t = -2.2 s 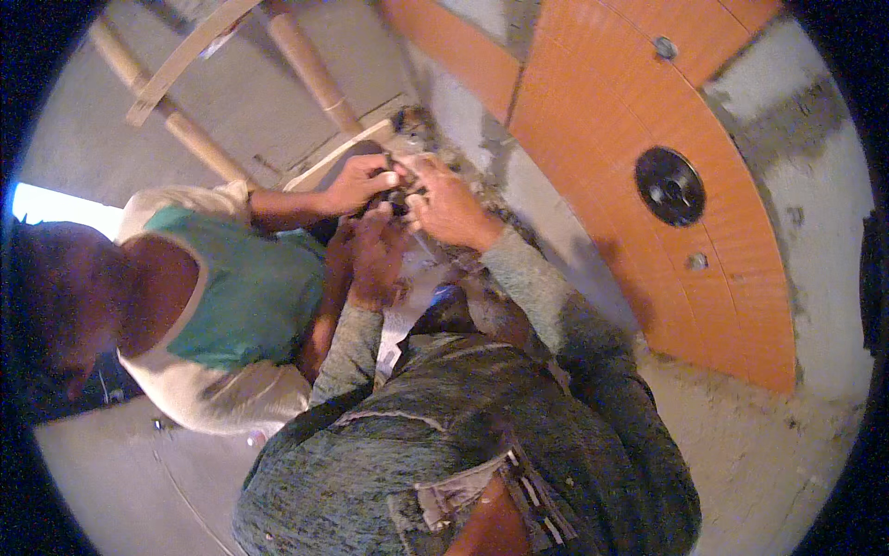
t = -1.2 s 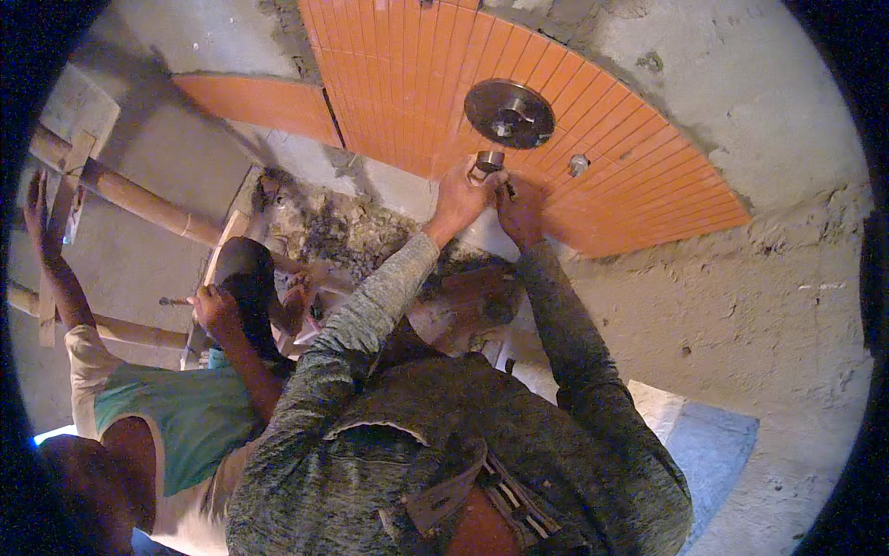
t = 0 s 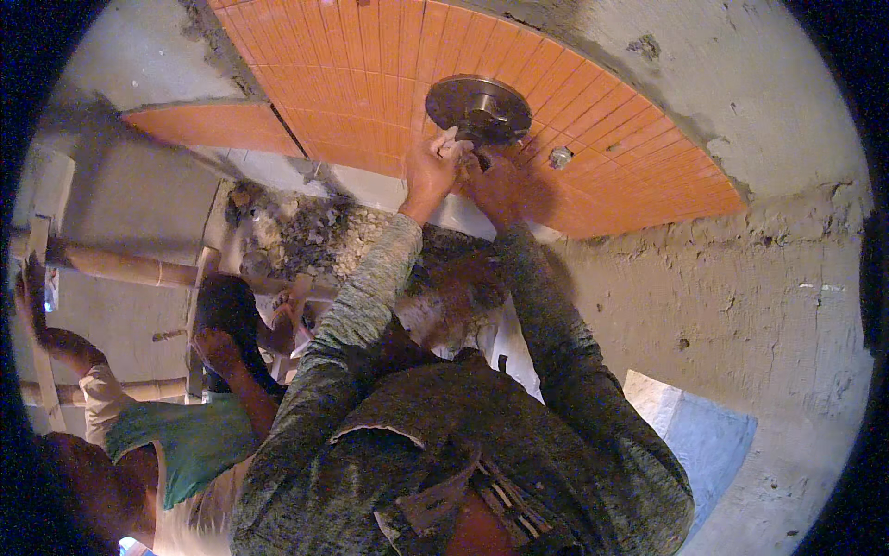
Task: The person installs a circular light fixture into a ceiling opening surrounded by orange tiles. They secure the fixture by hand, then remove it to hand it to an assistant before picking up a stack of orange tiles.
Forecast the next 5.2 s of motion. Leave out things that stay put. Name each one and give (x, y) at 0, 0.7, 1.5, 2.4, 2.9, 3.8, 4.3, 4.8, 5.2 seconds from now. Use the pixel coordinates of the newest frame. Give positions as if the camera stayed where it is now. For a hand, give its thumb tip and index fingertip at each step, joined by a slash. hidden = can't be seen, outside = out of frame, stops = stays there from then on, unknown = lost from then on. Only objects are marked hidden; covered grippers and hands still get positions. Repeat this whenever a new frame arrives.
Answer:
small chrome sleeve: (482, 161) (486, 157) (492, 157) (486, 154) (491, 159) (489, 160) (508, 175) (549, 168) (539, 161)
left hand: (466, 143)/(462, 131) (460, 142)/(452, 131) (469, 144)/(460, 137) (459, 139)/(456, 135) (462, 137)/(459, 143) (435, 124)/(435, 121) (446, 101)/(442, 90) (623, 106)/(633, 84) (634, 116)/(642, 104)
right hand: (464, 156)/(470, 154) (469, 144)/(465, 144) (471, 146)/(479, 143) (472, 143)/(479, 145) (479, 144)/(480, 147) (475, 142)/(481, 148) (494, 159)/(497, 161) (563, 168)/(557, 168) (558, 163)/(553, 163)

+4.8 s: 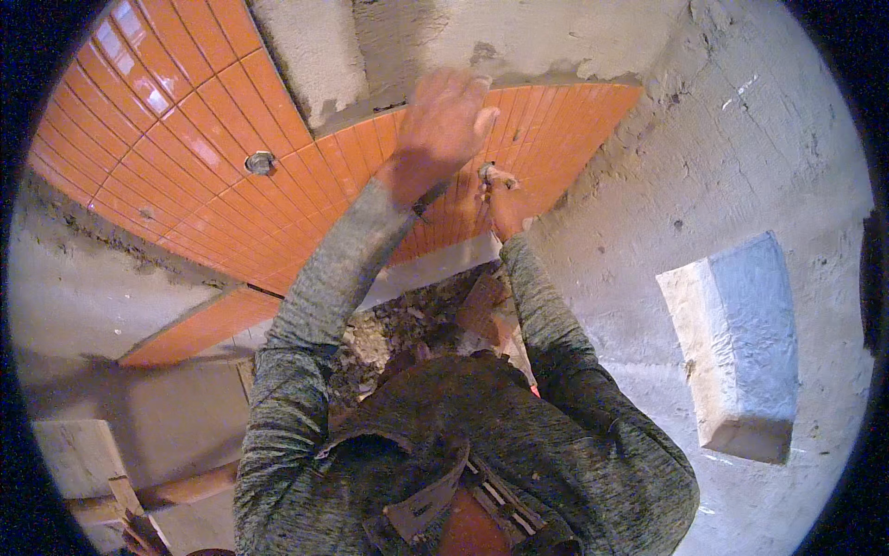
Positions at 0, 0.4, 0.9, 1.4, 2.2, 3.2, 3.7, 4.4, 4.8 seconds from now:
small chrome sleeve: (489, 182) (478, 183) (487, 183) (490, 183) (489, 183) (489, 198) (486, 204) (440, 196) (439, 191)
left hand: (505, 111)/(500, 89) (518, 105)/(517, 91) (510, 106)/(512, 91) (513, 107)/(512, 94) (503, 110)/(507, 92) (497, 119)/(508, 101) (502, 107)/(511, 90) (418, 131)/(429, 105) (413, 133)/(423, 106)
right hand: (498, 175)/(494, 177) (492, 173)/(489, 175) (489, 177)/(483, 174) (494, 176)/(487, 179) (491, 173)/(484, 178) (487, 185)/(475, 191) (467, 201)/(466, 199) (426, 195)/(446, 175) (416, 191)/(432, 190)

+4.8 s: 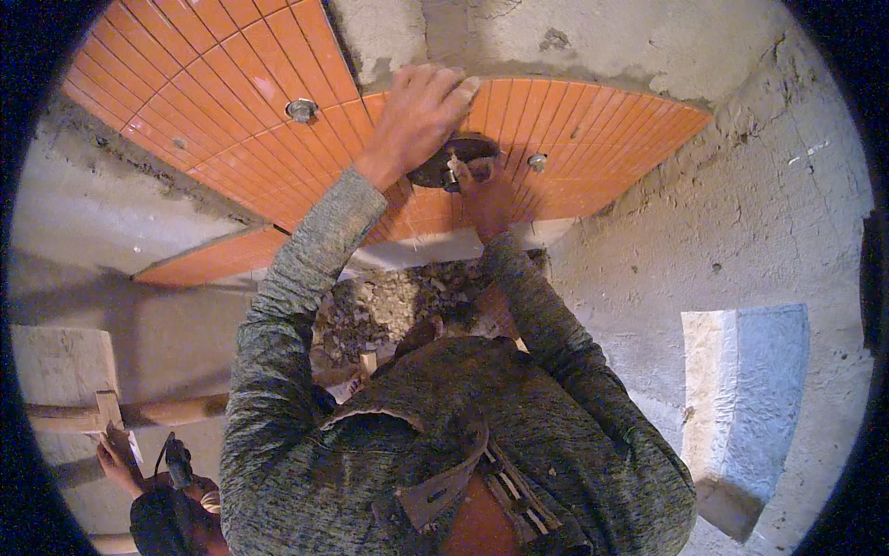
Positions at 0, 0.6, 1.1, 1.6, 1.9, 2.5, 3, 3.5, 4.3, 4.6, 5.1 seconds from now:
left hand: (460, 107)/(474, 81) (425, 178)/(410, 152) (424, 176)/(406, 154) (408, 124)/(392, 93) (389, 116)/(391, 84) (384, 115)/(389, 87) (414, 137)/(399, 83) (381, 112)/(385, 82) (372, 110)/(381, 84) (368, 109)/(378, 82) (395, 131)/(386, 88)
right hand: (456, 166)/(473, 168) (455, 165)/(471, 172) (458, 166)/(475, 166) (458, 174)/(484, 166) (436, 183)/(479, 164) (433, 175)/(484, 159) stops

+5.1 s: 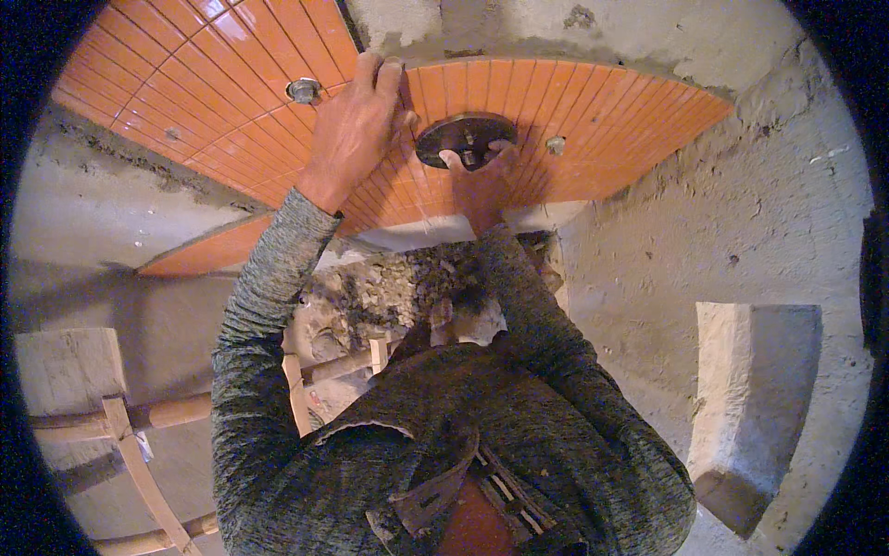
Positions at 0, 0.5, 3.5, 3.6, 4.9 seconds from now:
left hand: (406, 111)/(396, 65) (424, 118)/(403, 56) unknown
right hand: (442, 156)/(495, 142) (445, 155)/(497, 140) (461, 356)/(464, 353) (458, 350)/(461, 347) (484, 234)/(494, 213)

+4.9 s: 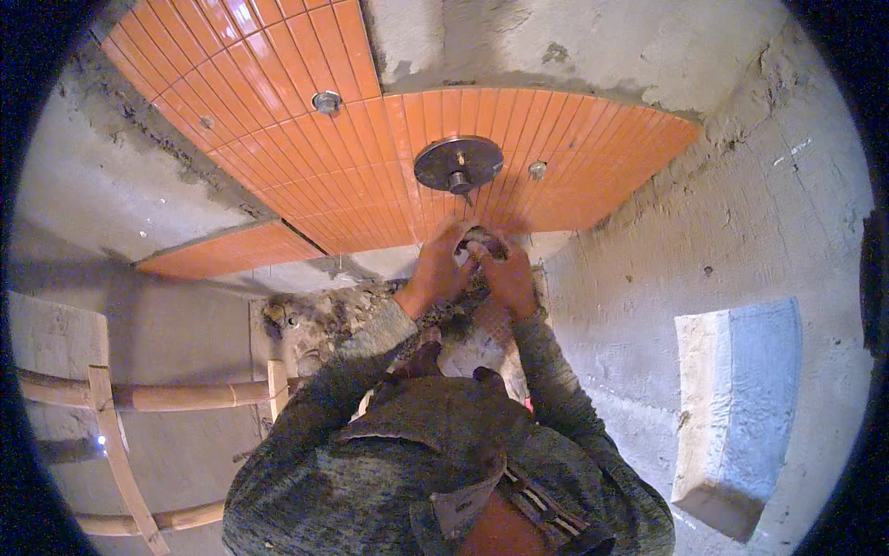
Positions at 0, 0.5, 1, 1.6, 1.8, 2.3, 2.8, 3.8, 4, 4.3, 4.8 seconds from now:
small chrome sleeve: (478, 239) (477, 190) (473, 168) (477, 174) (479, 177) (477, 179) (485, 185) (486, 180) (487, 181) (478, 183) (480, 180)
left hand: (474, 251)/(473, 219) (469, 203)/(467, 179) (439, 138)/(433, 108) (421, 110)/(422, 92) (420, 109)/(423, 94) (416, 106)/(418, 91) (417, 114)/(422, 97) (417, 121)/(422, 92) (416, 119)/(422, 90) (419, 120)/(424, 94) (431, 136)/(423, 91)
right hand: (471, 248)/(480, 231) (464, 197)/(480, 185) (458, 178)/(487, 166) (457, 172)/(487, 160) (456, 169)/(488, 163) (453, 171)/(486, 166) (460, 174)/(491, 167) (464, 163)/(479, 169) (468, 168)/(486, 170) (459, 173)/(489, 162) (455, 170)/(485, 167)

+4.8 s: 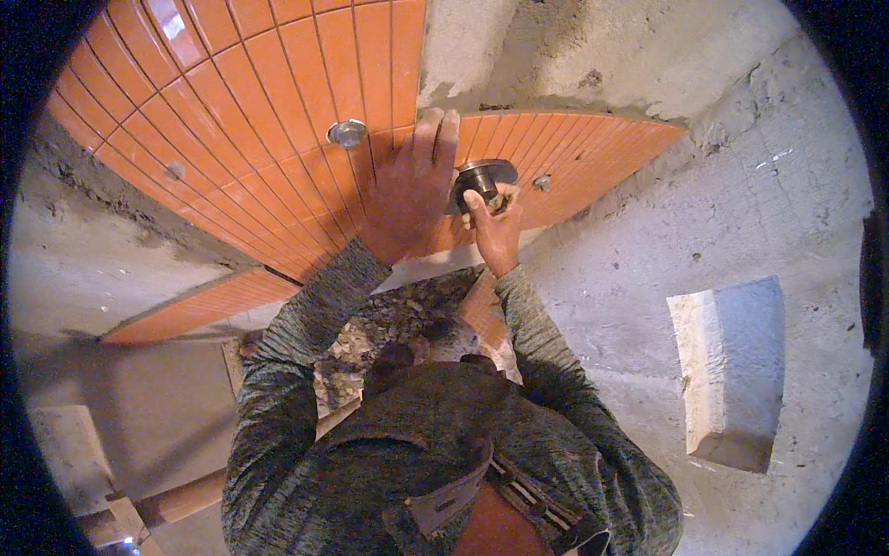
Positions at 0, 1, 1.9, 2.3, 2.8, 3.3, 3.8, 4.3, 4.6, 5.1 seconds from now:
small chrome sleeve: (492, 200) (490, 202) (470, 200) (482, 194) (515, 207) (629, 147) (569, 179) (497, 193) (492, 197) (518, 210)
left hand: (454, 164)/(452, 114) (450, 177)/(449, 117) (451, 176)/(449, 118) (450, 170)/(440, 115) (448, 154)/(447, 109) (417, 203)/(392, 185) (438, 213)/(444, 220) (438, 203)/(446, 209) (425, 210)/(434, 215) (431, 212)/(435, 212)
right hand: (467, 193)/(491, 185) (462, 202)/(494, 183) (485, 181)/(467, 180) (469, 184)/(466, 185) (494, 200)/(497, 195) (614, 135)/(616, 125) (551, 177)/(549, 168) (476, 193)/(486, 196) (468, 206)/(483, 199) (501, 211)/(504, 203)

